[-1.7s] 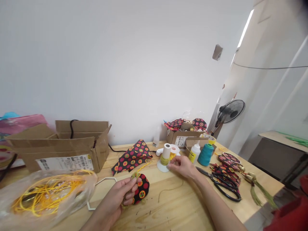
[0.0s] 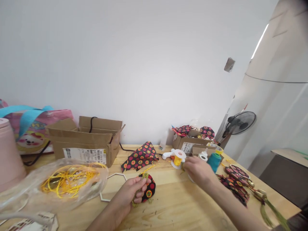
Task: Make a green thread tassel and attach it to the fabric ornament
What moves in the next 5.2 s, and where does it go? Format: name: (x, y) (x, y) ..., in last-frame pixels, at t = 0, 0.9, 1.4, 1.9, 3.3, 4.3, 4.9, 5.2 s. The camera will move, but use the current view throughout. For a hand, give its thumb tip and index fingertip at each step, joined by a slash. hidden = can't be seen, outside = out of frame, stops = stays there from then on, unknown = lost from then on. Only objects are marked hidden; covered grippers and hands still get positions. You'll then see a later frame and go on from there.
black patterned fabric ornament: (148, 187) (148, 187) (148, 188) (148, 186) (151, 186) (149, 184) (145, 180) (144, 180)
small green thread ball: (184, 169) (184, 177) (167, 219) hidden (209, 187) stops
olive green thread strand: (176, 185) (176, 185) (176, 185) (176, 185) (152, 171) (157, 176) (157, 177) (154, 178)
left hand: (150, 177)/(150, 183) (150, 178)/(151, 184) (149, 177)/(149, 183) (151, 178)/(151, 186) (150, 173)/(154, 179) (155, 174)/(155, 186) (157, 178)/(157, 193) (156, 178)/(158, 186)
right hand: (188, 165)/(185, 165) (184, 179)/(181, 174) (169, 221)/(159, 219) (188, 190)/(185, 190) (157, 174)/(153, 174) (163, 179)/(159, 177) (162, 181)/(158, 179) (159, 182)/(155, 182)

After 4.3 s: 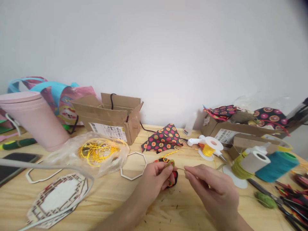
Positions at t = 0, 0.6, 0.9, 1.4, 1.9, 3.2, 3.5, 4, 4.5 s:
black patterned fabric ornament: (169, 173) (164, 167) (163, 167) (162, 167) (162, 167) stops
olive green thread strand: (180, 169) (179, 169) (175, 168) (176, 175) (184, 170) (182, 168) (182, 168) (180, 167) (179, 167)
left hand: (177, 164)/(177, 176) (180, 168)/(178, 186) (179, 168)/(181, 178) (179, 175)/(183, 189) (184, 179)/(189, 176) (180, 172)/(181, 183) (180, 172)/(181, 183) (179, 171)/(180, 184) (179, 170)/(176, 185)
right hand: (189, 173)/(183, 171) (186, 175)/(180, 171) (182, 174)/(176, 173) (177, 167)/(174, 171) (187, 161)/(182, 162) (185, 160)/(182, 163) (185, 161)/(182, 163) (183, 161)/(181, 166) (183, 161)/(178, 166)

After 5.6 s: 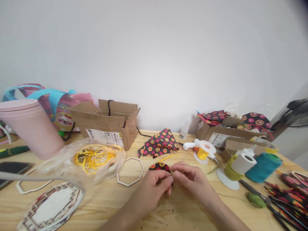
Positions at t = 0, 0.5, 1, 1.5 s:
olive green thread strand: (172, 173) (175, 172) (172, 175) (171, 180)
right hand: (174, 172)/(170, 171) (176, 169)/(177, 174) (177, 175)/(173, 178) (176, 178)/(174, 182)

